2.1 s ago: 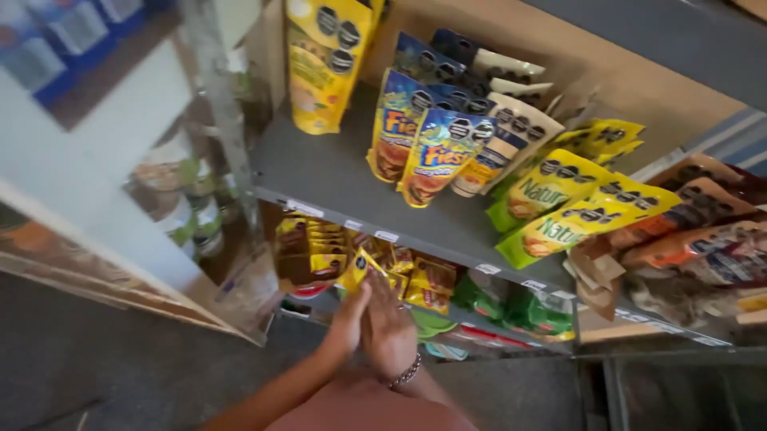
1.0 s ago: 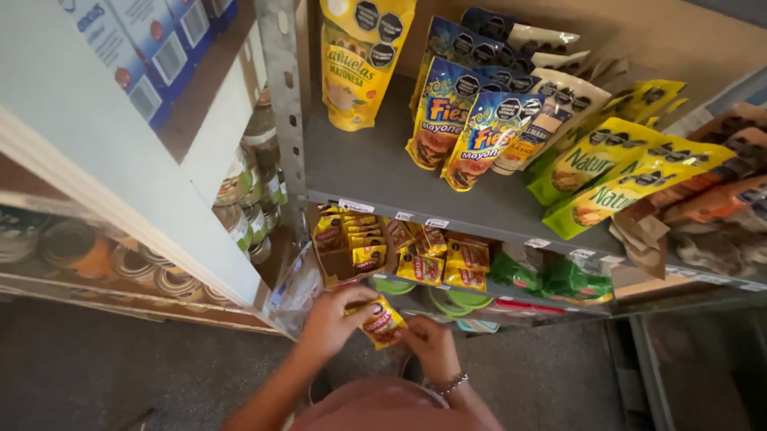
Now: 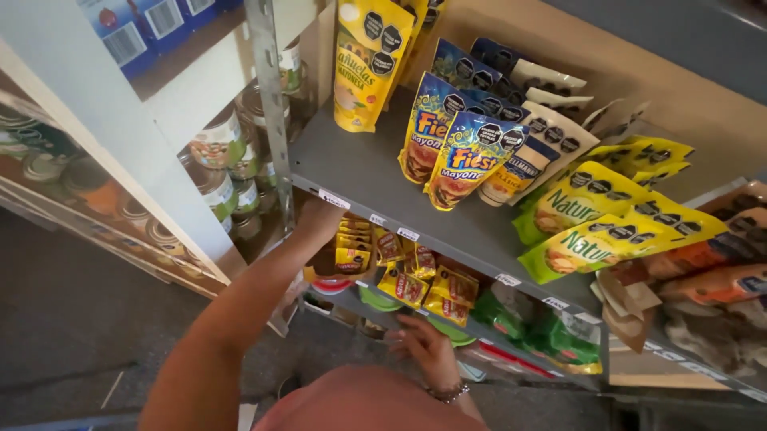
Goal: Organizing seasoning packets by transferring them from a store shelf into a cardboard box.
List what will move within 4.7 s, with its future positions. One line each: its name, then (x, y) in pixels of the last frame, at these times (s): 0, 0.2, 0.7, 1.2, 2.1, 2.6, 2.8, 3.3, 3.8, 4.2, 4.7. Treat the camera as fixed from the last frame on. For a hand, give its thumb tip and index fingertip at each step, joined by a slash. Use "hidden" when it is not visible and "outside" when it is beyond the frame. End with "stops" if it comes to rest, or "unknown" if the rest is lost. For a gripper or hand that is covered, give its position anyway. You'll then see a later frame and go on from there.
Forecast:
yellow Savora sachet: (455, 285) (455, 285) (455, 285) (455, 285) (455, 285) (439, 286) (439, 283) (442, 283) (409, 339) (451, 425) outside
left hand: (344, 216)/(334, 222) (343, 216)/(333, 221) (346, 243)/(336, 246) (330, 256)/(329, 261) (353, 288)/(360, 282) (381, 325)/(389, 323) (391, 337)/(397, 333) (362, 339)/(366, 344) (399, 342)/(413, 303) (460, 368)/(454, 386) outside
right hand: (403, 334)/(399, 317) (409, 338)/(404, 323) (415, 338)/(409, 325) (414, 341)/(409, 331) (447, 296)/(451, 280) (444, 289)/(446, 275) (432, 286)/(432, 278) (453, 279)/(446, 263) (448, 331)/(444, 336) (496, 392)/(492, 405) outside

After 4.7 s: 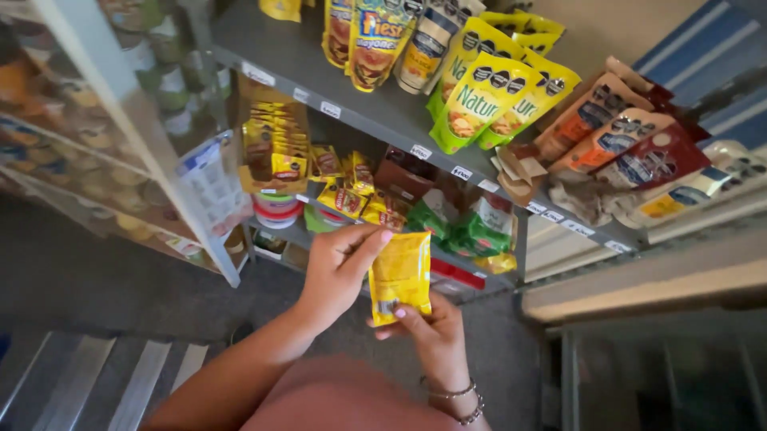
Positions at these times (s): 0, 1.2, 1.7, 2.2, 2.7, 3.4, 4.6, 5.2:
yellow Savora sachet: (399, 278) (337, 249) (298, 200) (275, 173) (261, 155) (256, 141) stops
yellow Savora sachet: (343, 200) (343, 200) (343, 200) (343, 200) (343, 200) (343, 200) (309, 171) (308, 200)
left hand: (386, 234)/(394, 238) (338, 239)/(313, 249) (276, 129)/(272, 141) (275, 142)/(275, 146) (279, 193)/(276, 190) (264, 160)/(263, 142) (299, 178)/(332, 178) (294, 188)/(297, 196)
right hand: (395, 306)/(390, 297) (357, 261)/(347, 257) (294, 228)/(289, 215) (314, 225)/(310, 217) (280, 219)/(274, 174) (339, 224)/(338, 211) (307, 201)/(295, 175) (317, 221)/(321, 221)

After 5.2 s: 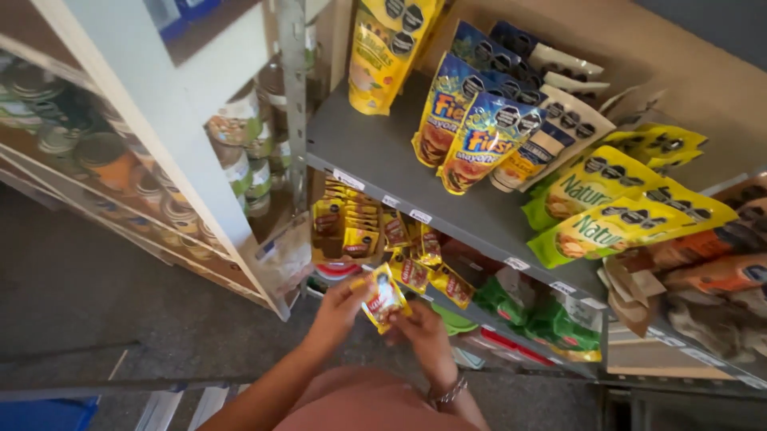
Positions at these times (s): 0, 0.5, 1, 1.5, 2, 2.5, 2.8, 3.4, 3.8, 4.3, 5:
yellow Savora sachet: (383, 297) (336, 210) (334, 209) (331, 209) (334, 220) (334, 220) (334, 220) (334, 220) (334, 220) (334, 220) hidden
yellow Savora sachet: (452, 286) (452, 286) (452, 286) (452, 286) (452, 286) (452, 286) (454, 284) (415, 273) (405, 300) (385, 311) hidden
left hand: (371, 287)/(375, 295) (342, 212)/(334, 212) (342, 203)/(340, 210) (337, 233)/(336, 231) (349, 255)/(337, 245) (339, 240)/(334, 234) (356, 282)/(358, 280) (396, 278)/(424, 277) (392, 271)/(416, 268) (388, 294)/(371, 296) (339, 217)/(337, 218)
right hand: (391, 316)/(394, 314) (382, 322)/(375, 314) (408, 328)/(398, 320) (409, 328)/(400, 321) (383, 332)/(375, 326) (408, 331)/(408, 322) (453, 299)/(455, 280) (397, 316)/(397, 286) (387, 362)/(381, 336) (388, 335)/(384, 335) (399, 340)/(388, 331)

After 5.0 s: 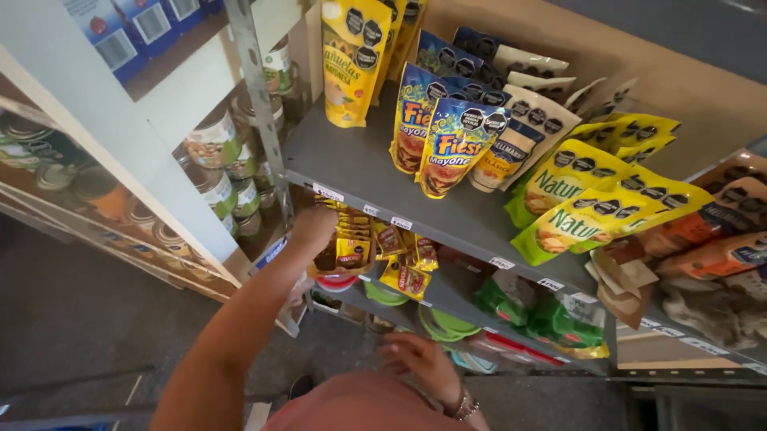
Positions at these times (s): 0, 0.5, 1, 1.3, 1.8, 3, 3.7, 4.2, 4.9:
yellow Savora sachet: (406, 280) (406, 280) (406, 280) (402, 275) (397, 286) (379, 303) hidden hidden (318, 240)
left hand: (331, 228)/(329, 229) (343, 251)/(333, 234) (336, 243)/(334, 242) (336, 264)/(333, 271) (391, 293)/(382, 255) (386, 299)/(391, 276) (330, 240)/(329, 229) (320, 232)/(319, 231) (339, 322)/(342, 315)
right hand: (395, 347)/(384, 339) (407, 352)/(398, 346) (402, 350)/(395, 344) (414, 306)/(410, 272) (408, 303)/(406, 318) (393, 324)/(395, 319) (400, 331)/(399, 317) (416, 326)/(415, 312) (429, 256)/(428, 248)

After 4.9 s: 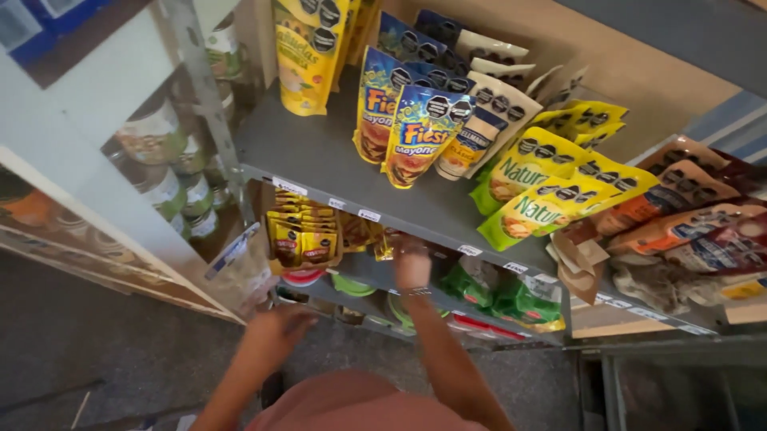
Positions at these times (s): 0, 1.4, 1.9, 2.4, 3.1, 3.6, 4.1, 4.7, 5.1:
yellow Savora sachet: (387, 245) (358, 276) (346, 294) (324, 261) hidden hidden hidden (291, 242) (289, 249)
left hand: (311, 322)/(313, 315) (370, 303)/(378, 267) (329, 275)/(364, 259) (320, 247)/(321, 247) (303, 242)/(297, 224) (287, 225)/(288, 231) (290, 229)/(291, 231) (290, 252)/(292, 237) (318, 313)/(319, 296)
right hand: (398, 247)/(396, 239) (343, 340)/(357, 276) (364, 324)/(366, 306) (361, 324)/(365, 293) (369, 337)/(367, 325) (287, 283)/(291, 266) (281, 297)/(288, 267) (309, 275)/(312, 267) (371, 267)/(380, 241)

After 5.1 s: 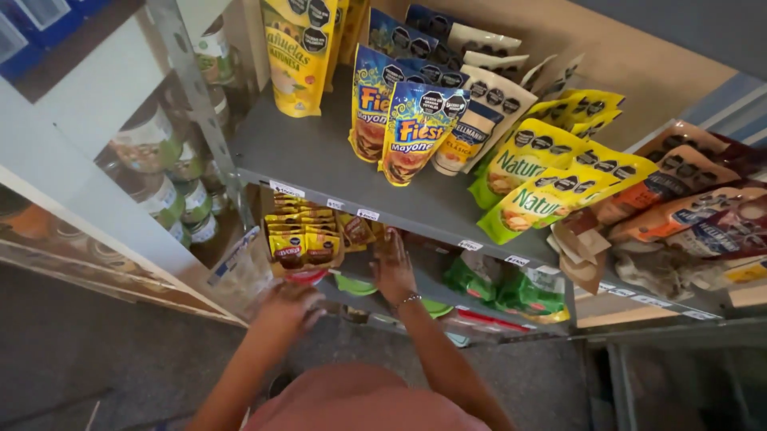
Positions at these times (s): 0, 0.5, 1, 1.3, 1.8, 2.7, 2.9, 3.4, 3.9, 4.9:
yellow Savora sachet: (386, 242) (360, 279) (363, 298) (346, 311) (325, 291) (288, 256) (288, 256) (288, 256) (288, 256) hidden
yellow Savora sachet: (356, 231) (356, 231) (356, 231) (356, 231) (356, 231) (356, 231) (354, 230) (352, 286) (417, 299) (323, 252)
left hand: (321, 313)/(322, 296) (355, 271)/(373, 270) (356, 298)/(360, 294) (352, 304)/(345, 291) (313, 240)/(311, 238) (341, 328)/(338, 324) (324, 348)/(328, 331) (353, 274)/(372, 269) (390, 330)/(403, 304) (329, 253)/(328, 241)
right hand: (373, 264)/(380, 237) (350, 327)/(342, 304) (362, 320)/(368, 305) (356, 336)/(366, 333) (362, 344)/(360, 334) (356, 278)/(354, 248) (348, 270)/(349, 239) (346, 356)/(343, 320) (370, 351)/(361, 294) (367, 341)/(360, 327)

